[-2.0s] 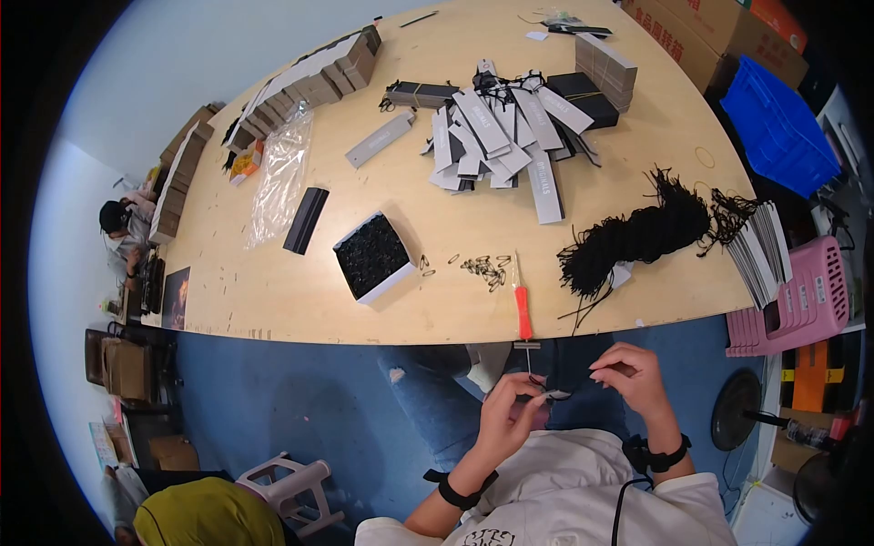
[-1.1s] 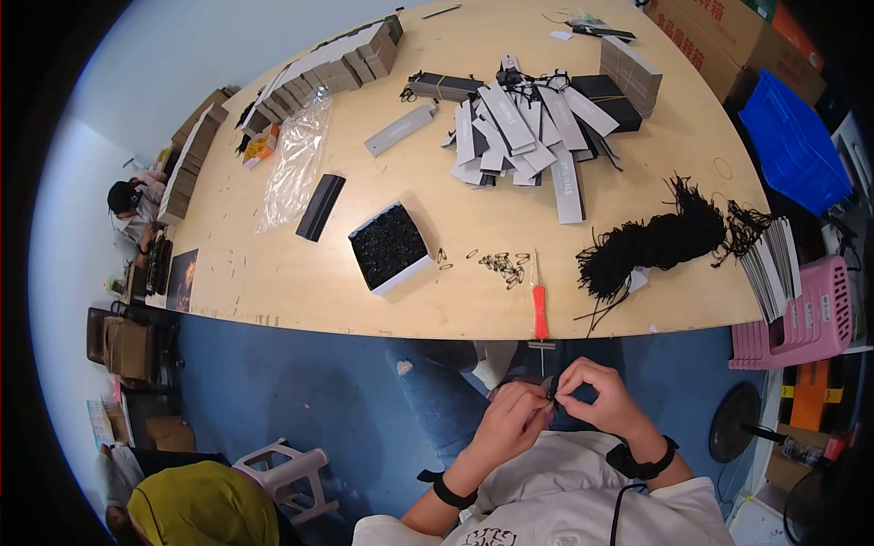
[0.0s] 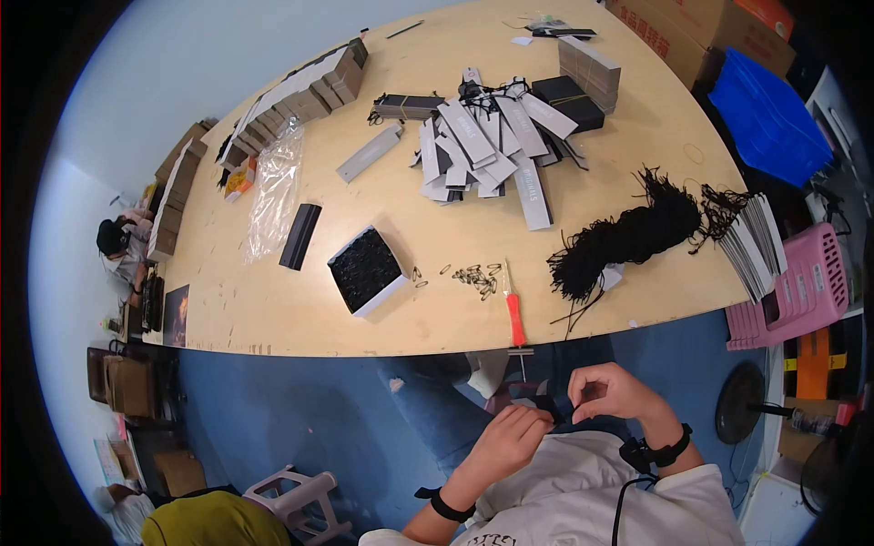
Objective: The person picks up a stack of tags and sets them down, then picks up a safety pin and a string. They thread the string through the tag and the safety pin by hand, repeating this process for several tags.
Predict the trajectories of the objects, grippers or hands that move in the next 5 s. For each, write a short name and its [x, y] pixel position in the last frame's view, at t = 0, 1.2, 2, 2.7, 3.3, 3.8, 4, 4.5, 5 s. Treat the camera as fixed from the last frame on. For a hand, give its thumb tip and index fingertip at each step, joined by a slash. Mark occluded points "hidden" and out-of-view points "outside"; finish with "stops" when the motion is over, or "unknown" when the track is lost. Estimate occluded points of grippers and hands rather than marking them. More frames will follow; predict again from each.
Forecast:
grey paper tags with black string: [542, 407] [567, 410] [566, 413] [593, 419] [579, 412] [739, 227] [752, 234] hidden hidden
left hand: [543, 430]/[548, 427] [553, 425]/[570, 412] [535, 425]/[548, 411] [567, 425]/[572, 398] [568, 424]/[562, 397] [567, 411]/[571, 392] [557, 407]/[562, 393] [516, 389]/[512, 379] [471, 330]/[462, 318]
right hand: [572, 420]/[579, 406] [581, 399]/[583, 393] [580, 410]/[572, 402] [580, 392]/[569, 387] [582, 433]/[581, 386] [740, 256]/[749, 216] [754, 250]/[763, 227] [683, 296]/[685, 280] [571, 344]/[575, 337]

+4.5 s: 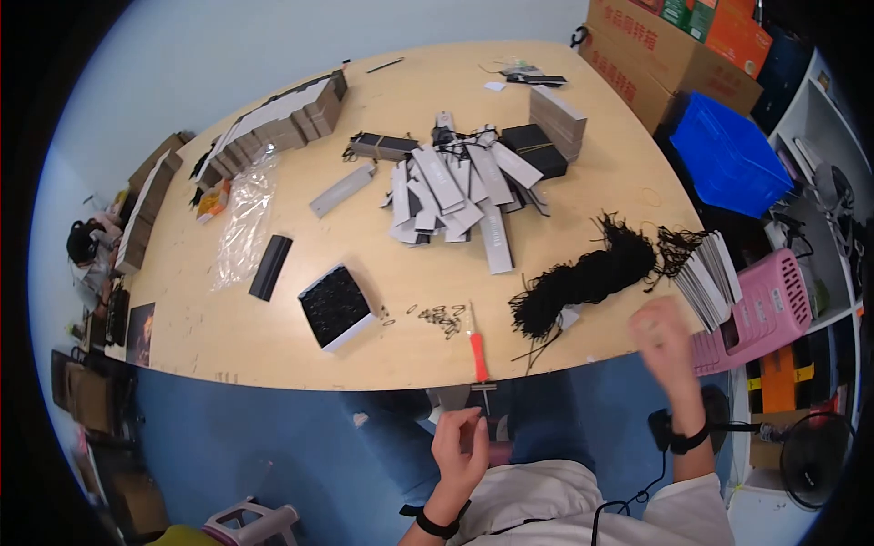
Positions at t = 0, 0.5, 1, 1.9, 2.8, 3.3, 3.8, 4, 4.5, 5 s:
black string: hidden [522, 359] [496, 349] [481, 352] [567, 337] [502, 348] [512, 400] [513, 409] [515, 416] [515, 417]
small black safety pin: hidden hidden hidden [475, 355] [468, 355] [445, 368] [507, 406] [510, 411] hidden hidden
left hand: [481, 421]/[477, 412] [437, 366]/[430, 355] [451, 346]/[444, 342] [475, 360]/[470, 357] [467, 357]/[465, 357] [439, 368]/[438, 371] [501, 408]/[499, 407] [504, 410]/[501, 409] stops
right hand: [638, 330]/[639, 316] [533, 379]/[537, 372] [492, 358]/[495, 354] [486, 353]/[486, 348] [682, 347]/[672, 310] [657, 314]/[650, 288] [524, 398]/[519, 392] [519, 412]/[520, 403] [518, 422]/[519, 416] [518, 424]/[518, 415]

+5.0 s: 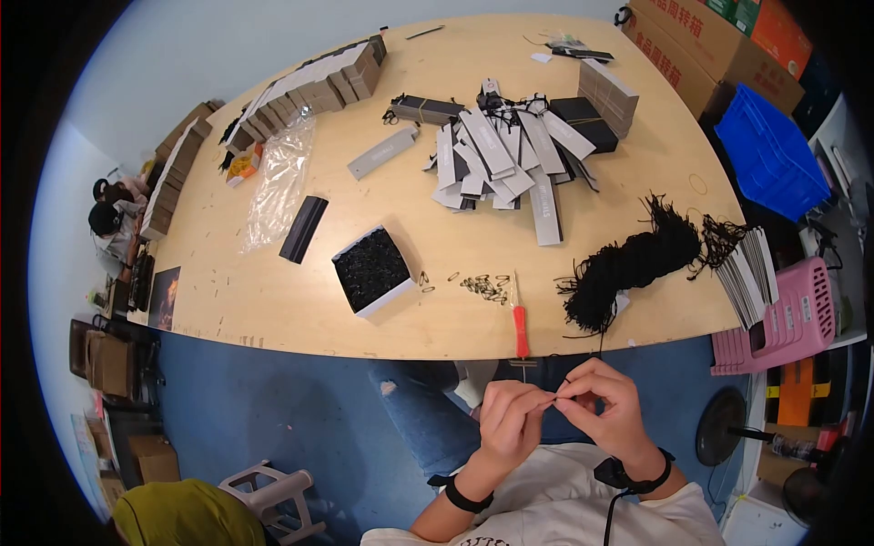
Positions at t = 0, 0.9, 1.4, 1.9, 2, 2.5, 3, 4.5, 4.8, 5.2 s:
black string: [556, 397] [561, 406] [568, 404] [572, 408] [573, 409] [574, 414] [572, 404] [564, 408] [555, 411] [551, 411]
left hand: [544, 396]/[547, 392] [554, 402]/[552, 401] [560, 405]/[561, 401] [564, 407]/[564, 403] [566, 407]/[564, 404] [567, 410]/[566, 408] [565, 402]/[567, 400] [554, 416]/[559, 410] [540, 403]/[548, 409] [543, 404]/[552, 399]
right hand: [558, 405]/[559, 396] [571, 407]/[571, 399] [571, 405]/[575, 399] [572, 409]/[578, 401] [572, 409]/[578, 402] [573, 412]/[577, 406] [577, 397]/[579, 394] [572, 405]/[575, 401] [578, 402]/[581, 397] [571, 405]/[575, 400]

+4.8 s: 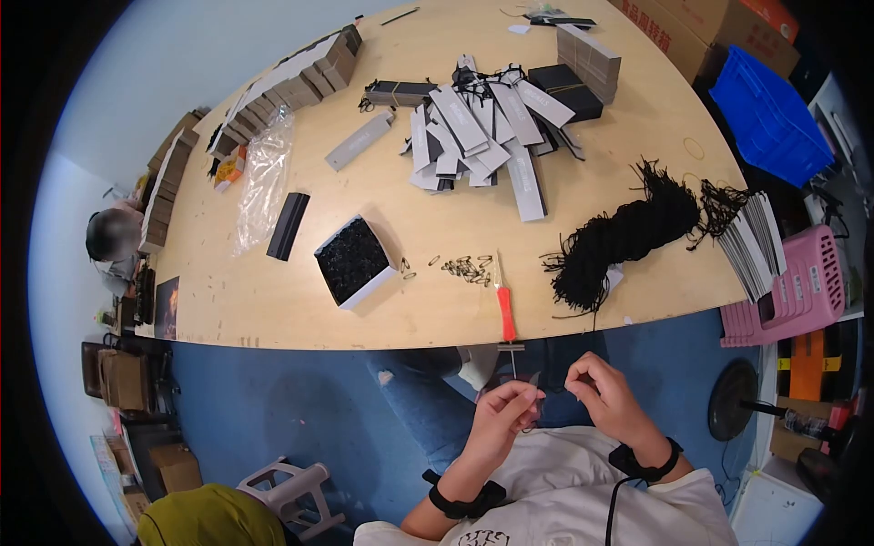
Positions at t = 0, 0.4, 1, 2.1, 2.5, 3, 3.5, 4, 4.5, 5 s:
left hand: [529, 389]/[539, 395] [533, 390]/[543, 384] [552, 403]/[557, 400] [548, 403]/[557, 409] [546, 397]/[547, 399] [547, 397]/[543, 394] [551, 407]/[554, 408] [548, 405]/[549, 413] [550, 402]/[552, 412] [554, 409]/[558, 404]
right hand: [571, 387]/[573, 382] [564, 390]/[568, 385] [565, 397]/[567, 389] [566, 398]/[562, 392] [561, 399]/[560, 392] [559, 394]/[562, 386] [566, 404]/[570, 398] [573, 412]/[568, 404] stops

